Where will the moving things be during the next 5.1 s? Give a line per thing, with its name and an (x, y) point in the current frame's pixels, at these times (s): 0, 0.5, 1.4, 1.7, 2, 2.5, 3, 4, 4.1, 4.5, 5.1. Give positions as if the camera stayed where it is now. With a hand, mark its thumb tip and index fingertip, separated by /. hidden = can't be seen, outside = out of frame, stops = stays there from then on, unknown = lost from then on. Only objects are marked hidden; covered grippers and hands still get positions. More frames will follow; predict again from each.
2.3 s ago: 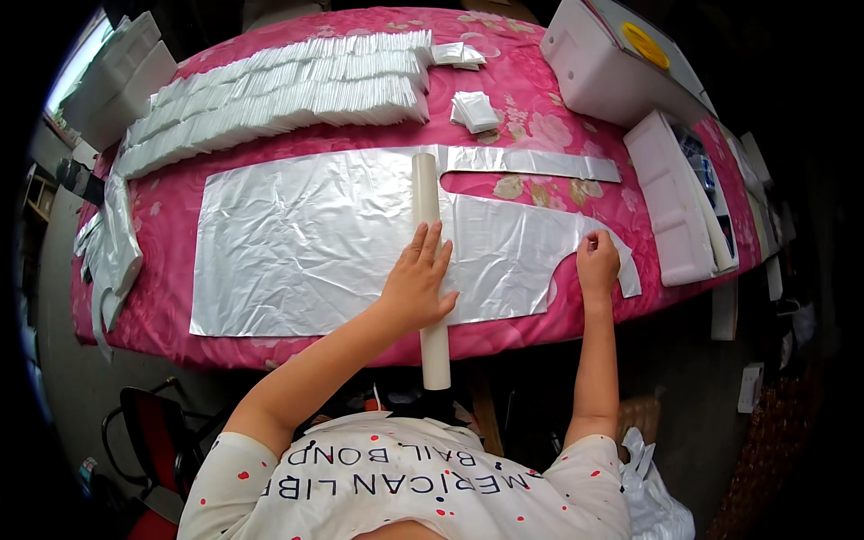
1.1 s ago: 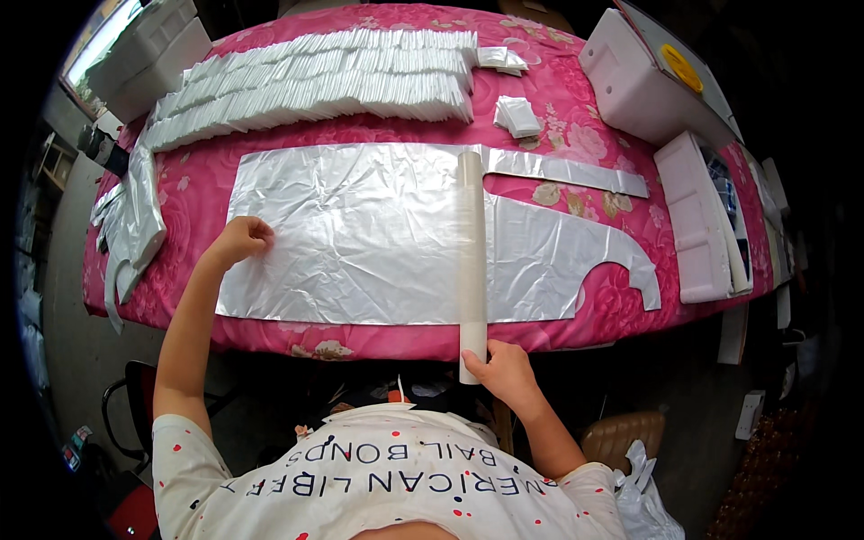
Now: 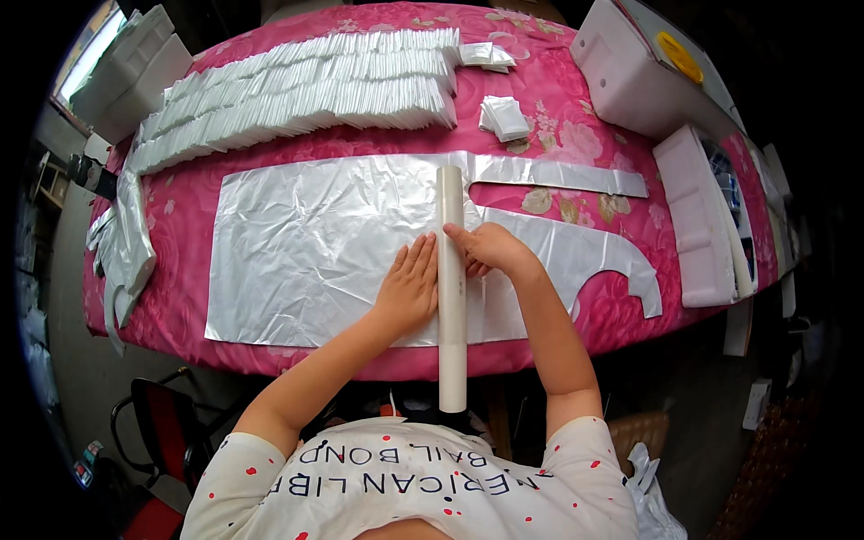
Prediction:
white plastic tube: (452, 289) (453, 289) (453, 289) (456, 289) (458, 288) (355, 275) (264, 277) (355, 244) (366, 265) (372, 337) (363, 350)
thin white plastic apron: (391, 250) (392, 249) (374, 247) (347, 244) (365, 248) (314, 250) (250, 267) (346, 225) (362, 243) (382, 309) (373, 324)
left hand: (433, 283)/(434, 244) (436, 288)/(435, 246) (440, 283)/(438, 242) (409, 220)/(414, 197) (409, 175)/(433, 187) (266, 226)/(289, 222) (239, 350)/(229, 331) (332, 312)/(335, 297) (339, 324)/(351, 324) (335, 386)/(357, 394) (321, 395)/(354, 392)
right hand: (444, 227)/(463, 261) (592, 158)/(583, 144) (259, 285)/(256, 240) (416, 291)/(414, 248) (465, 315)/(464, 272) (305, 387)/(284, 356) (256, 292)/(235, 265) (315, 237)/(336, 216) (340, 232)/(356, 216) (448, 203)/(447, 206) (429, 234)/(433, 242)

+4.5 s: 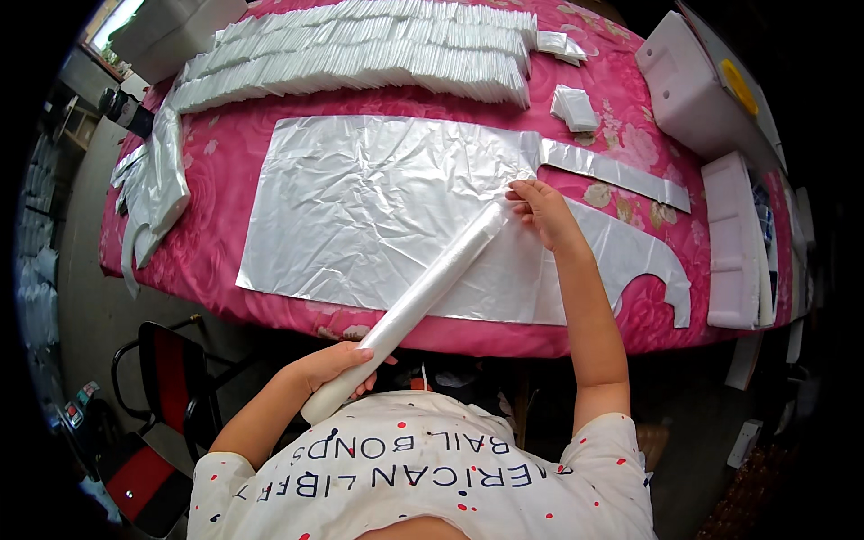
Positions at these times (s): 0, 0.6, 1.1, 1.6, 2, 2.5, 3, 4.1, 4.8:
white plastic tube: (416, 305) (406, 317) (405, 317) (340, 366) (431, 336) (442, 251) (442, 251) (457, 223) (469, 161)
thin white plastic apron: (439, 277) (427, 291) (428, 290) (501, 243) (469, 226) (461, 215) (454, 225) (450, 244) (443, 265)
left hand: (376, 351)/(393, 361) (362, 359)/(389, 359) (363, 361)/(383, 359) (302, 408)/(317, 404) (338, 351)/(348, 321) (410, 320)/(429, 286) (440, 360)/(444, 302) (430, 354)/(459, 315) (415, 353)/(433, 330)
right hand: (515, 181)/(512, 185) (493, 209)/(494, 217) (492, 212)/(498, 228) (579, 178)/(577, 188) (545, 156)/(542, 166) (509, 151)/(511, 164) (491, 196)/(496, 172) (478, 237)/(464, 210) (462, 291)/(436, 274)

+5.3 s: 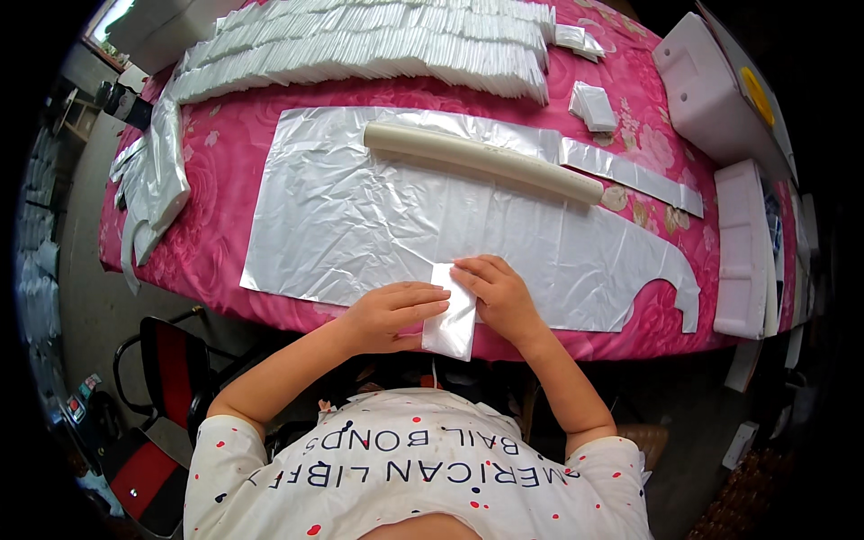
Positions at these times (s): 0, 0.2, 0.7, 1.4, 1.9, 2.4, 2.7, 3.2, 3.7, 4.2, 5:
thin white plastic apron: (451, 310) (451, 311) (460, 247) (467, 220) (469, 239) (456, 276) (459, 243) (456, 232) (463, 233) (462, 234) hidden
left hand: (420, 327)/(446, 305) (429, 310)/(457, 281) (438, 254)/(434, 225) (471, 295)/(461, 237) (448, 262)/(460, 227) (429, 303)/(453, 274) (440, 270)/(439, 234) (439, 239)/(429, 197) (484, 279)/(459, 205) (479, 277)/(454, 203) (375, 355)/(380, 354)
right hand: (475, 290)/(456, 272) (473, 292)/(459, 273) (477, 258)/(474, 258) (473, 258)/(484, 240) (489, 242)/(471, 217) (476, 284)/(461, 273) (475, 252)/(475, 256) (473, 235)/(477, 254) (473, 233)/(478, 253) (483, 254)/(494, 243) (366, 355)/(361, 324)

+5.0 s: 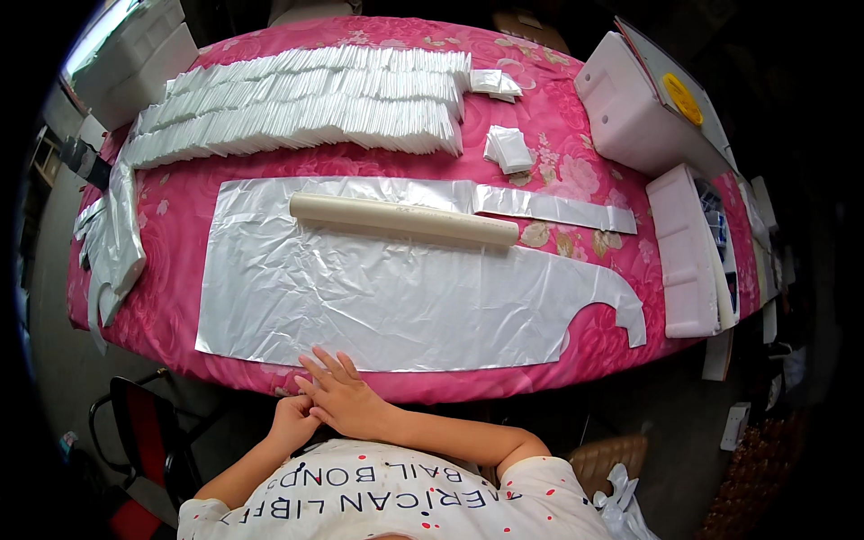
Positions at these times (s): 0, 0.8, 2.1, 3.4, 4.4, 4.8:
white plastic tube: (404, 220) (404, 220) (455, 305) stops
thin white plastic apron: (391, 277) (391, 277) (401, 273) (411, 284) (391, 276) (390, 272)
left hand: (324, 408)/(329, 407) (348, 391)/(349, 371) (474, 343)/(475, 292) (470, 311)/(467, 306) (444, 304)/(446, 269) (433, 308)/(435, 267)
right hand: (314, 408)/(305, 380) (525, 155)/(538, 149) (614, 302)/(628, 287) (455, 355)/(464, 333) (444, 400)/(464, 395) (450, 340)/(465, 348)

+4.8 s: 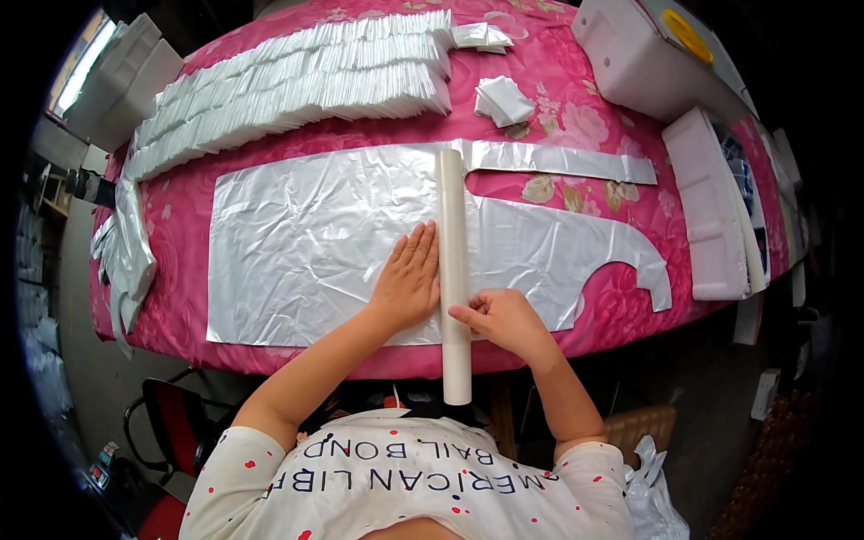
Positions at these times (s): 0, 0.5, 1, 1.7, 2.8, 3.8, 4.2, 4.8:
white plastic tube: (454, 277) (453, 275) (453, 275) (453, 275) (409, 277) (239, 273) (268, 251) (376, 323)
thin white plastic apron: (387, 243) (388, 245) (379, 244) (374, 242) (346, 250) (238, 263) (265, 220) (392, 295)
left hand: (435, 277)/(435, 233) (434, 281)/(436, 237) (438, 284)/(438, 237) (441, 281)/(440, 237) (288, 209)/(324, 206) (260, 362)/(225, 339) (241, 374)/(305, 344) (345, 364)/(363, 372)
right hand: (452, 310)/(472, 316) (508, 140)/(501, 134) (638, 112)/(621, 89) (258, 290)/(256, 254) (389, 338)/(371, 286) (223, 267)/(227, 219) (227, 232)/(243, 202) (418, 214)/(427, 207)

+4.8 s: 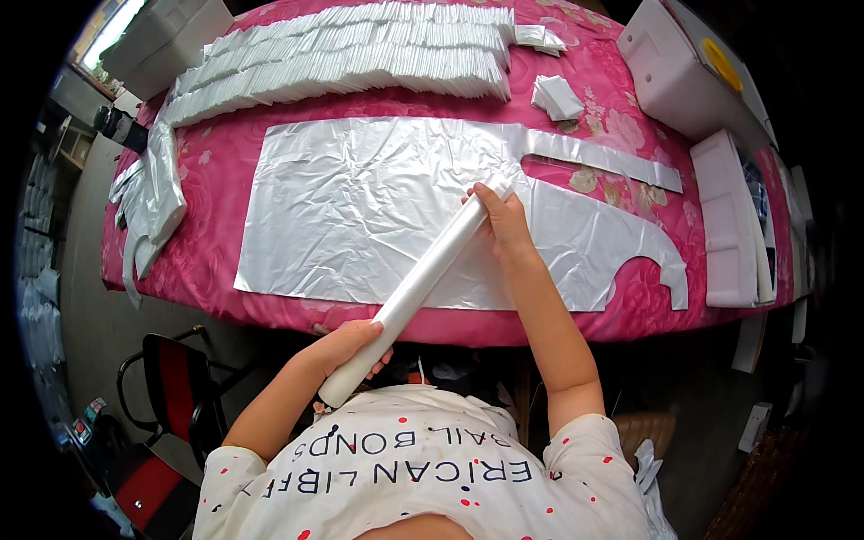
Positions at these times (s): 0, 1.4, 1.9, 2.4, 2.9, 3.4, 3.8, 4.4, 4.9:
white plastic tube: (417, 289) (425, 323) (449, 250) (452, 256) (495, 249) (464, 161) stops
thin white plastic apron: (437, 262) (483, 231) (452, 215) (449, 217) (446, 220) (440, 244) (436, 268) (435, 305) (439, 231)
left hand: (386, 324)/(398, 337) (343, 353)/(357, 320) (436, 336)/(451, 287) unknown
right hand: (475, 185)/(479, 183) (552, 158)/(548, 161) (483, 152)/(484, 156) (461, 275)/(451, 234) (508, 270)/(498, 234) (469, 173)/(453, 144) (460, 249)/(440, 225) (452, 286)/(438, 265) (459, 243)/(457, 248)

